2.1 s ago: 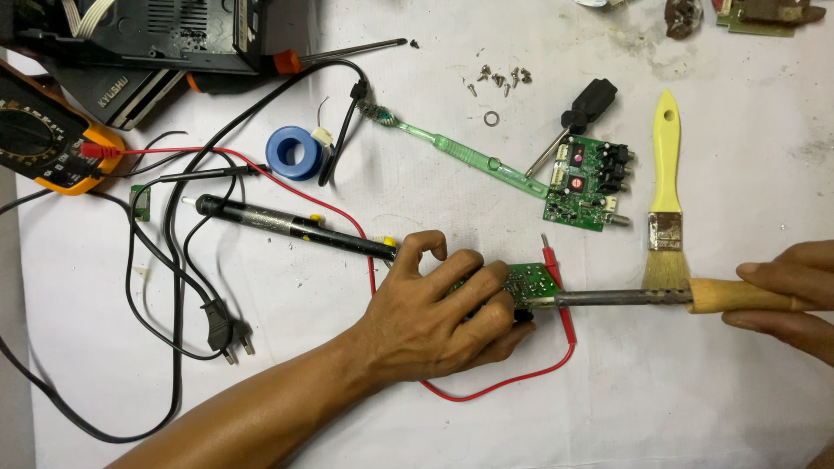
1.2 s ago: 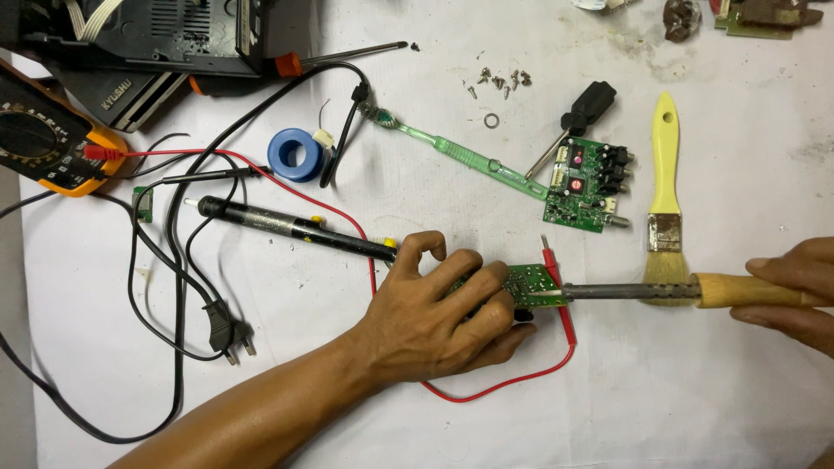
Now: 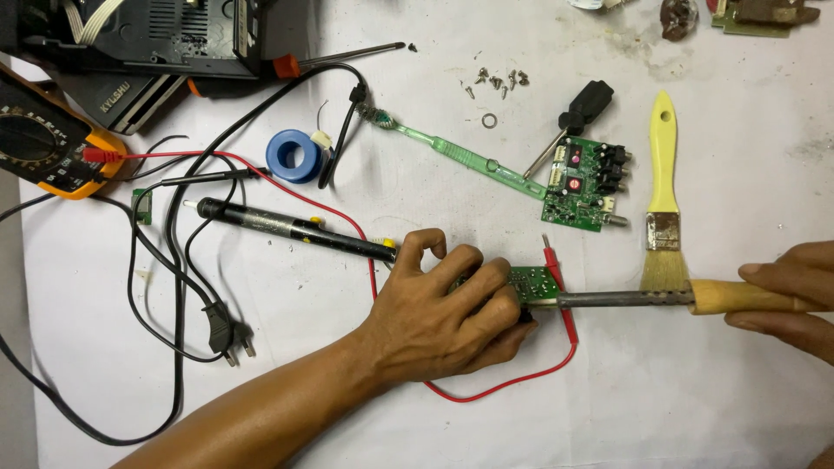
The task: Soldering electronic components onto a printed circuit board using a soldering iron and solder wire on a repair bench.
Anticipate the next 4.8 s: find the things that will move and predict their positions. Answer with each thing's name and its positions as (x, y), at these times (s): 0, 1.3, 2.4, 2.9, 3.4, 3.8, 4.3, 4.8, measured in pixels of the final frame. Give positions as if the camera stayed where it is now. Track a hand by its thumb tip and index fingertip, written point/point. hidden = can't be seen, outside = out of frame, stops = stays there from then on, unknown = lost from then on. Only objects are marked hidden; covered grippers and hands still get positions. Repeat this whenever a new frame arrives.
right hand: (747, 326)/(748, 265) (747, 329)/(747, 266) (747, 326)/(746, 267) (751, 336)/(750, 269) (748, 336)/(756, 280) (757, 331)/(766, 269) (753, 336)/(761, 272) (752, 336)/(759, 271)

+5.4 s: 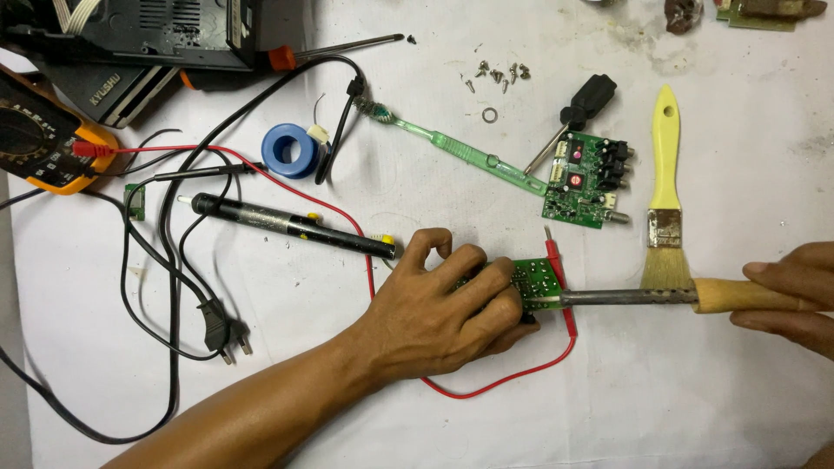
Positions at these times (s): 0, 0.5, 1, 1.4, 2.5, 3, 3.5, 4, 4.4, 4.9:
soldering iron with wooden handle: (697, 296) (695, 300) (697, 302) (697, 301) hidden hidden outside outside outside outside
left hand: (544, 311)/(494, 307) (544, 314)/(498, 304) (542, 312)/(498, 304) (541, 313)/(499, 301) (541, 312)/(499, 300) (539, 323)/(497, 291) (535, 319)/(489, 298) (532, 322)/(495, 287) (521, 322)/(484, 283) (485, 293)/(482, 280)

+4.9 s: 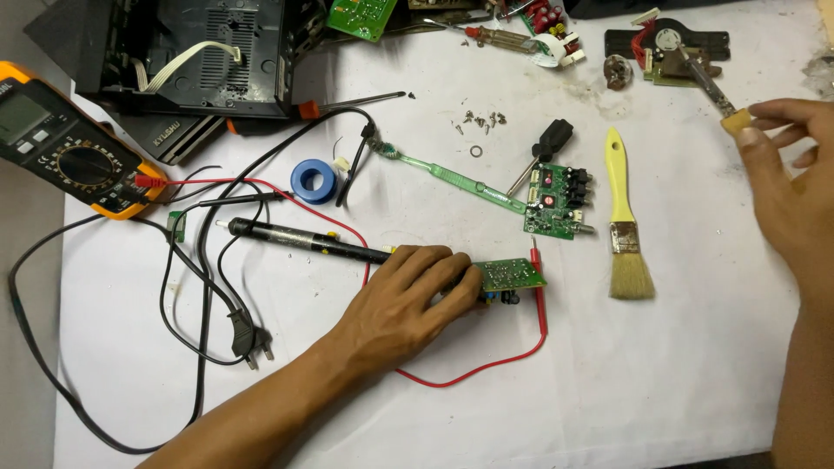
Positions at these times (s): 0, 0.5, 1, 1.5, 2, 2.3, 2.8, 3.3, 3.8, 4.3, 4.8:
soldering iron with wooden handle: (732, 116) (731, 113) (731, 113) (731, 113) (731, 113) (731, 113) (731, 113) (731, 113) (731, 113) (740, 119) (659, 207)
green circuit board with solder joints: (500, 275) (480, 251) (488, 252) (486, 258) (487, 264) (490, 267) (491, 269) (489, 265) (473, 250) (429, 213) (420, 208)
left hand: (479, 286)/(476, 273) (453, 270)/(444, 252) (472, 280)/(462, 247) (477, 295)/(461, 245) (479, 302)/(458, 249) (481, 307)/(455, 252) (482, 308)/(455, 259) (482, 308)/(456, 259) (475, 286)/(445, 233) (438, 248)/(401, 205) (435, 243)/(387, 203)
right hand: (749, 132)/(756, 105) (509, 297)/(511, 193) (515, 286)/(522, 215) (519, 287)/(528, 224) (516, 299)/(532, 227) (523, 294)/(537, 231) (522, 292)/(542, 236) (520, 292)/(546, 227) (674, 126)/(725, 72) (737, 142)/(766, 130) (696, 234)/(695, 194)

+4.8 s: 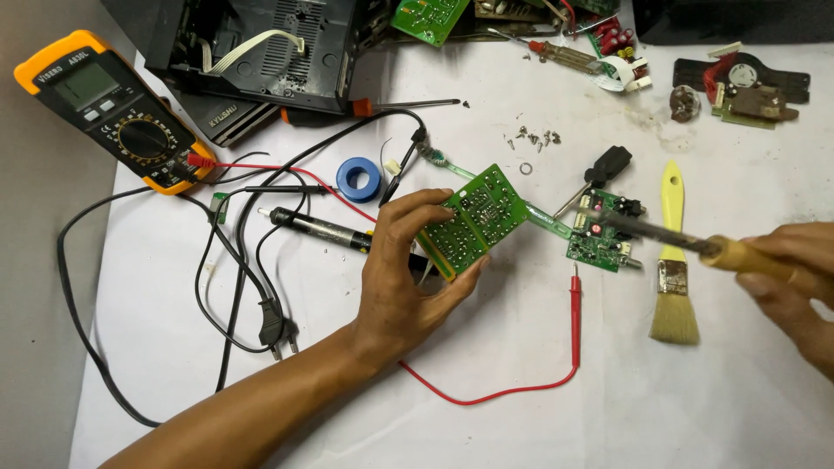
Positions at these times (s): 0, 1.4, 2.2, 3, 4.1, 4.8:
soldering iron with wooden handle: (717, 250) (639, 270) (716, 220) (697, 229) (682, 319) (661, 319)
green circuit board with solder joints: (472, 221) (474, 227) (514, 283) stops
blue solder wire spool: (358, 179) (358, 179) (358, 179) (350, 155) (480, 330) (482, 329)
left hand: (482, 259)/(443, 214) (486, 264)/(450, 224) (441, 234)/(441, 206) (360, 173)/(363, 127) (457, 356)/(505, 308) (463, 349)/(502, 313)
right hand: (754, 284)/(758, 242) (673, 296)/(674, 257) (736, 247)/(739, 219) (731, 256)/(729, 226) (710, 343)/(699, 331) (696, 348)/(691, 304)

